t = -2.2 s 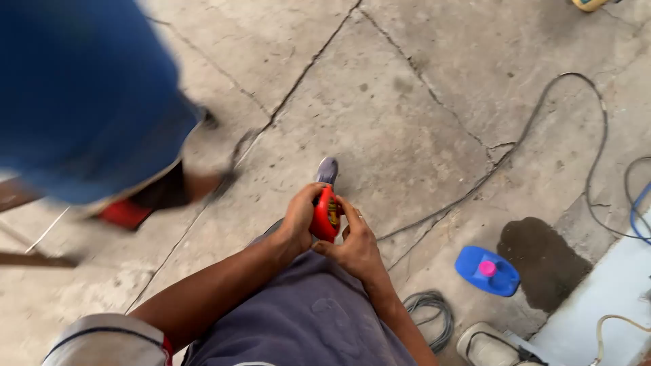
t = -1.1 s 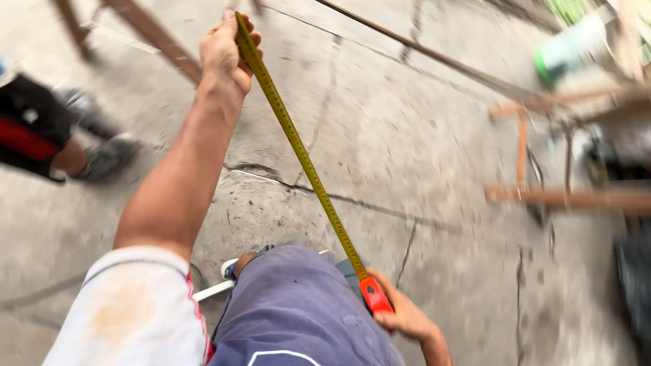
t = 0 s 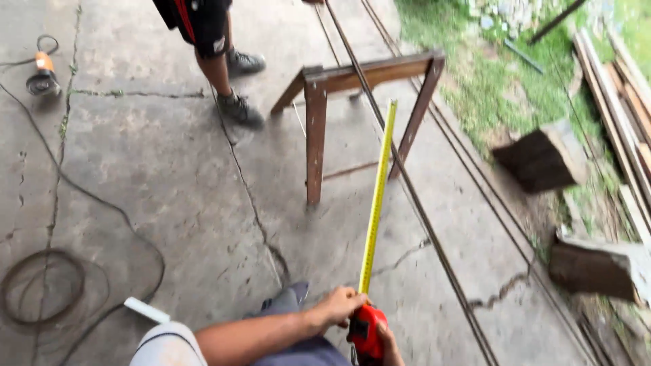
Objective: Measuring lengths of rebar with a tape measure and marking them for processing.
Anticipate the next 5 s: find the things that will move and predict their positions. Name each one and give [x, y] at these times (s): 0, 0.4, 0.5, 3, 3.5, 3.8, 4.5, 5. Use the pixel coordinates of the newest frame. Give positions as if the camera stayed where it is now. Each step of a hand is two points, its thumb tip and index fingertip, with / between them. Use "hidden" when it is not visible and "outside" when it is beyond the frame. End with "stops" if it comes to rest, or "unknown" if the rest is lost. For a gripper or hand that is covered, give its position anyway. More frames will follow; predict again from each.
red tape measure with yellow blade: [367, 329] [383, 273] [385, 269] [411, 129] [413, 124] [409, 125] [440, 245] [456, 312]
pair of long rusty rebar rods: [412, 193] [412, 193] [412, 193] [412, 193] [412, 193] [412, 193] [417, 208] outside
left hand: [367, 292]/[371, 302] [377, 240]/[379, 246] [376, 233]/[380, 239] [414, 125]/[413, 133] [426, 142]/[429, 154] [425, 153]/[430, 160] [438, 227]/[443, 233] [459, 301]/[461, 295]
right hand: [382, 318]/[363, 301] [396, 260]/[375, 253] [399, 257]/[374, 254] unknown

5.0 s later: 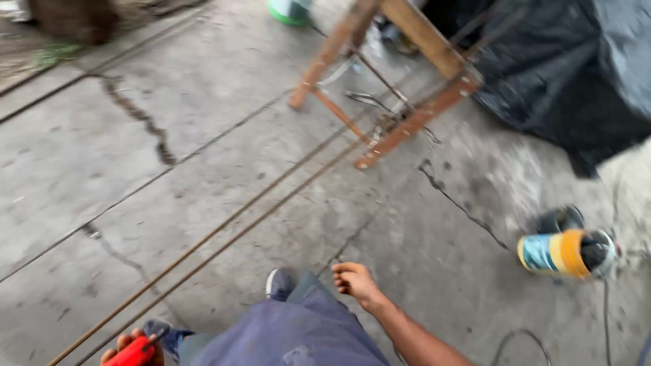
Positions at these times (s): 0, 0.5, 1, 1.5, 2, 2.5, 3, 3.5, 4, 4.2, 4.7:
red tape measure with yellow blade: [132, 354] [263, 240] [360, 155] [388, 155] [412, 129] [420, 112] [418, 113] [432, 102] [445, 93] [445, 88] [448, 87]
pair of long rusty rebar rods: [239, 224] [239, 224] [239, 224] [239, 224] [361, 138] [368, 138] [397, 117] [411, 106] stops
small blue chalk piece: hidden hidden hidden hidden hidden hidden hidden hidden [446, 66] [445, 64] [433, 79]
right hand: [339, 278]/[332, 273] [415, 293]/[410, 290] [490, 191]/[489, 189] [453, 107]/[438, 77] [438, 96]/[432, 87] [438, 92]/[429, 89] [441, 88]/[434, 86] [444, 86]/[436, 84] [447, 66]/[442, 66] [446, 62]/[442, 63] [434, 80]/[429, 80]

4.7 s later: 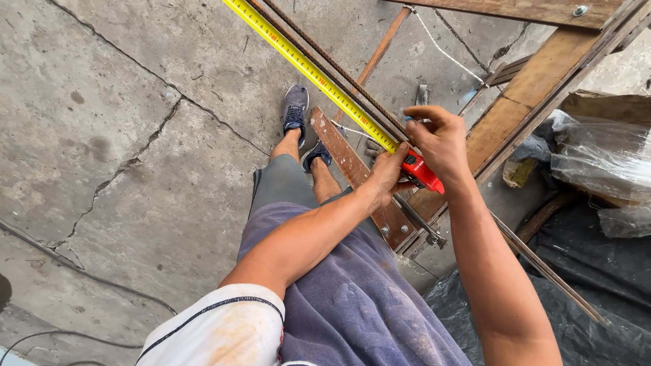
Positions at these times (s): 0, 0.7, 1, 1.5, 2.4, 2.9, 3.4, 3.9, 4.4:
red tape measure with yellow blade: [421, 173] [415, 174] [416, 174] [413, 176] [418, 172] [419, 171] [423, 171] [395, 147] [361, 121]
small blue chalk piece: [410, 119] [383, 112] [379, 110] [369, 115] [382, 99] [384, 95] [382, 85] [366, 71] [292, 30]
left hand: [407, 144]/[412, 155] [409, 144]/[415, 152] [408, 143]/[416, 152] [408, 144]/[417, 155] [408, 145]/[415, 155] [410, 144]/[417, 156] [410, 143]/[414, 153] [388, 115]/[389, 123] [349, 85]/[350, 88]
right hand: [408, 125]/[406, 112] [382, 116]/[382, 106] [379, 114]/[378, 105] [371, 117]/[367, 110] [382, 103]/[379, 95] [384, 100]/[382, 92] [383, 88]/[382, 80] [366, 72]/[366, 65] [296, 34]/[292, 24]

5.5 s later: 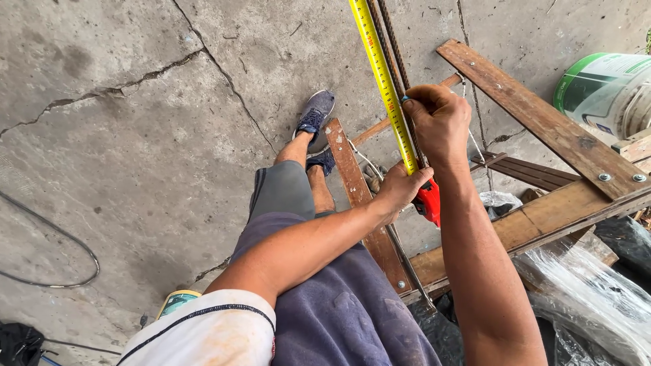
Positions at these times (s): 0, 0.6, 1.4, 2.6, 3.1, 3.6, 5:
red tape measure with yellow blade: [428, 201] [430, 203] [428, 203] [399, 115] [393, 84] stops
small blue chalk piece: [405, 99] [419, 95] [415, 94] [455, 82] outside outside hidden
left hand: [430, 172]/[428, 170] [430, 174]/[425, 175] [427, 175]/[422, 177] [417, 99]/[398, 91] [413, 69]/[390, 64] [409, 65]/[389, 61] [408, 67]/[386, 61]
right hand: [407, 100]/[407, 94] [418, 97]/[421, 89] [417, 96]/[417, 87] [452, 84]/[459, 78] outside outside outside

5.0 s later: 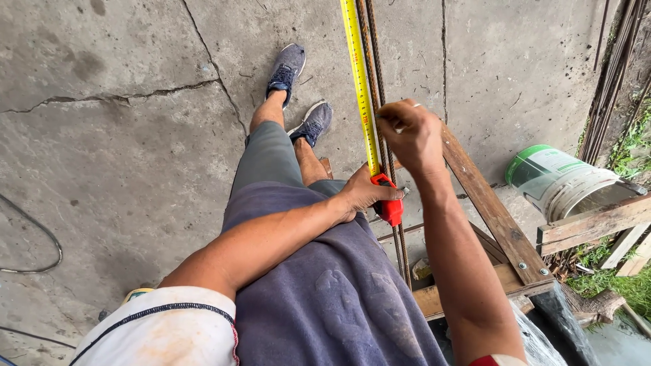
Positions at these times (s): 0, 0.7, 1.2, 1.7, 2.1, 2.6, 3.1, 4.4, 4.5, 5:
red tape measure with yellow blade: [388, 200] [387, 200] [386, 200] [388, 200] [384, 178] [369, 90] [364, 61] stops
small blue chalk piece: hidden hidden hidden [400, 110] [410, 113] [404, 30] hidden hidden outside outside
left hand: [402, 195]/[387, 178] [400, 194]/[384, 178] [399, 194]/[384, 178] [400, 196]/[382, 177] [396, 176]/[379, 152] [384, 80]/[364, 66] [386, 44]/[367, 34] [380, 41]/[358, 36] stops
right hand: [382, 118]/[380, 116] [394, 112]/[392, 108] [395, 110]/[392, 106] [399, 114]/[398, 107] [410, 114]/[410, 107] [404, 31]/[407, 23] outside outside outside outside

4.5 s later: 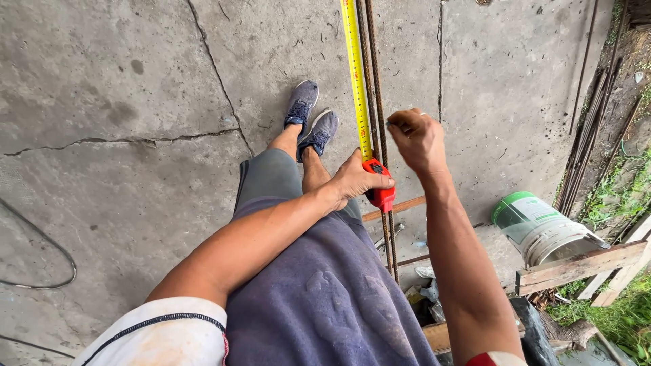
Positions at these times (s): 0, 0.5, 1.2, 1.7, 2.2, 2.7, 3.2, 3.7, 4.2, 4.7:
red tape measure with yellow blade: [378, 185] [380, 184] [371, 127] [364, 64] [363, 59] [362, 57] [362, 65] [362, 62] [363, 63] outside
small blue chalk piece: [389, 125] [400, 125] [428, 114] hidden hidden hidden outside outside outside outside
left hand: [393, 181]/[375, 164] [392, 182]/[374, 164] [384, 119]/[367, 101] [379, 54]/[361, 41] [377, 49]/[360, 37] [377, 46]/[357, 36] [378, 52]/[357, 42] [377, 49]/[357, 39] [380, 51]/[358, 41] outside
right hand: [390, 127]/[388, 122] [401, 128]/[400, 124] [429, 116]/[430, 108] outside [360, 7]/outside outside outside outside [406, 20]/[407, 13] outside

